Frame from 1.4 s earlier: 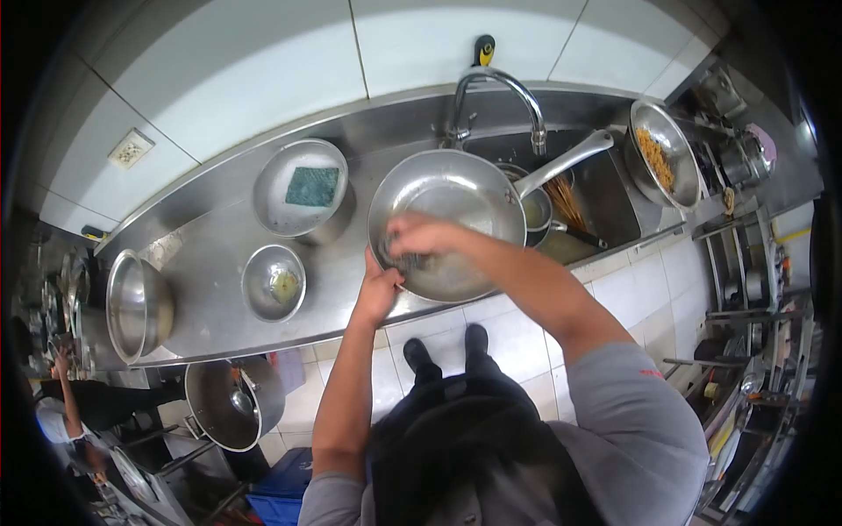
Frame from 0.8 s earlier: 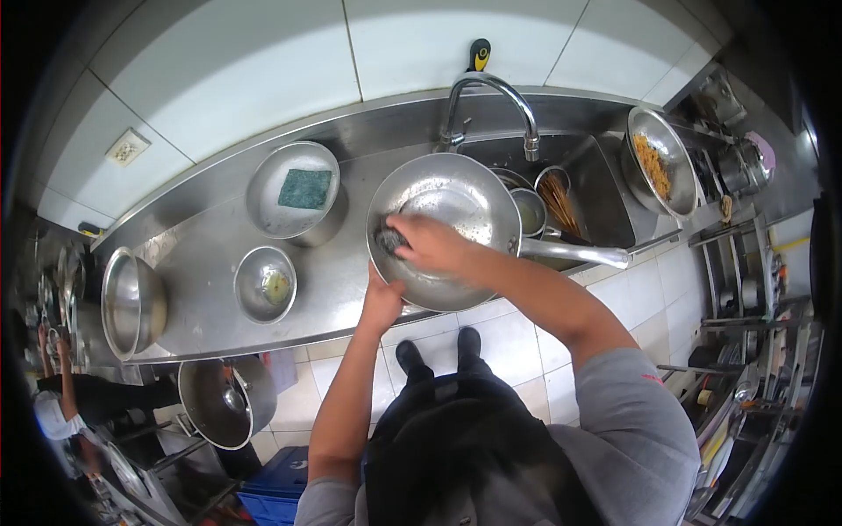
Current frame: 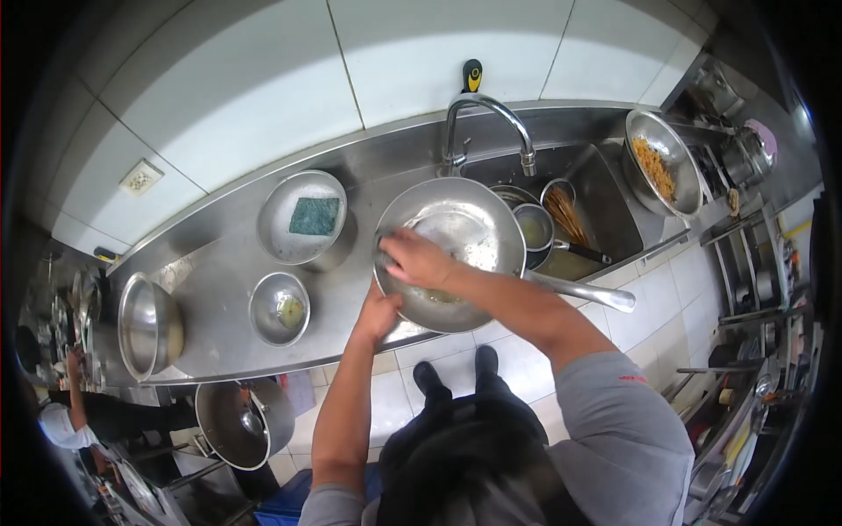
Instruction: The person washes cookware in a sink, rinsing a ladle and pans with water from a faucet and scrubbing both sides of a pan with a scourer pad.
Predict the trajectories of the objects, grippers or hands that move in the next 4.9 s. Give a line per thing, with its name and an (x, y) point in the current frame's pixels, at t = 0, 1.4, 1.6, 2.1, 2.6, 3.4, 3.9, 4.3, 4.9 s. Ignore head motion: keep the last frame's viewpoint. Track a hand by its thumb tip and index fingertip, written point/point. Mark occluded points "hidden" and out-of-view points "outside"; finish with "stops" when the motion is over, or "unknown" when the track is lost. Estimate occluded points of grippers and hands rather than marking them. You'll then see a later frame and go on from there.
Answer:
steel frying pan: (450, 254) (447, 262) (442, 263) (435, 262) (434, 261) (443, 261) (443, 263) (447, 266) (448, 256)
steel wool scourer: (388, 252) (410, 215) (407, 214) (389, 255) (386, 258) (403, 224) (400, 271) (395, 283) (390, 270)
left hand: (399, 299)/(394, 267) (399, 304)/(392, 271) (397, 305)/(389, 273) (388, 296)/(380, 267) (387, 297)/(381, 269) (389, 299)/(375, 262) (389, 299)/(378, 261) (388, 298)/(383, 260) (372, 243)/(372, 243)
right hand: (394, 235)/(401, 215) (408, 226)/(414, 212) (401, 249)/(403, 237) (395, 248)/(401, 236) (382, 270)/(393, 256) (405, 237)/(416, 221) (412, 274)/(391, 264) (410, 278)/(390, 263) (402, 259)/(397, 239)

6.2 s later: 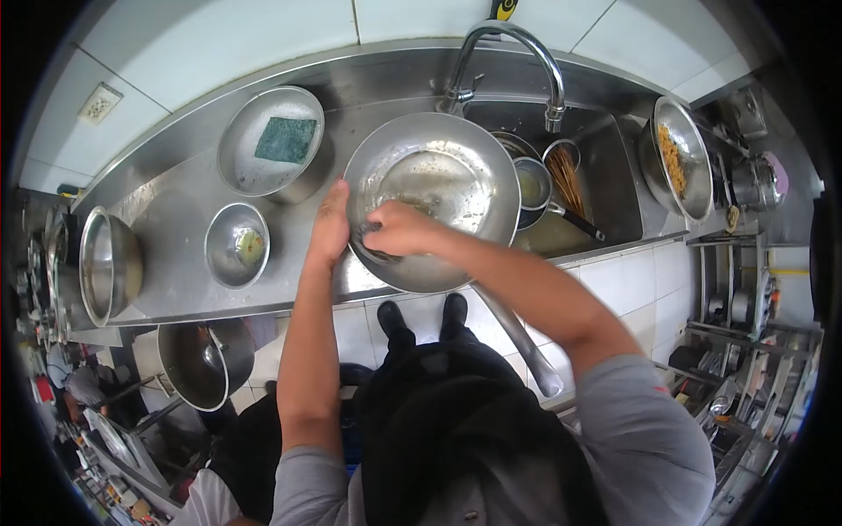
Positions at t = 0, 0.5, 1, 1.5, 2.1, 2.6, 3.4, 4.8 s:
steel frying pan: (432, 201) (433, 204) (428, 208) (426, 213) (431, 217) (423, 218) (424, 208) (561, 188)
steel wool scourer: (372, 238) (391, 156) (367, 250) (394, 280) (396, 280) (353, 248) hidden (345, 137)
left hand: (345, 180)/(350, 175) (346, 179)/(350, 175) (344, 182)/(343, 179) (342, 182)/(343, 175) (362, 190)/(347, 184) (352, 182)/(339, 171) (354, 226)/(359, 192) (503, 184)/(498, 177)
right hand: (372, 222)/(372, 211) (386, 162)/(391, 160) (367, 231)/(368, 222) (407, 290)/(400, 279) (411, 287)/(394, 272) (356, 256)/(357, 242) (290, 140)/(281, 135) (626, 237)/(632, 233)

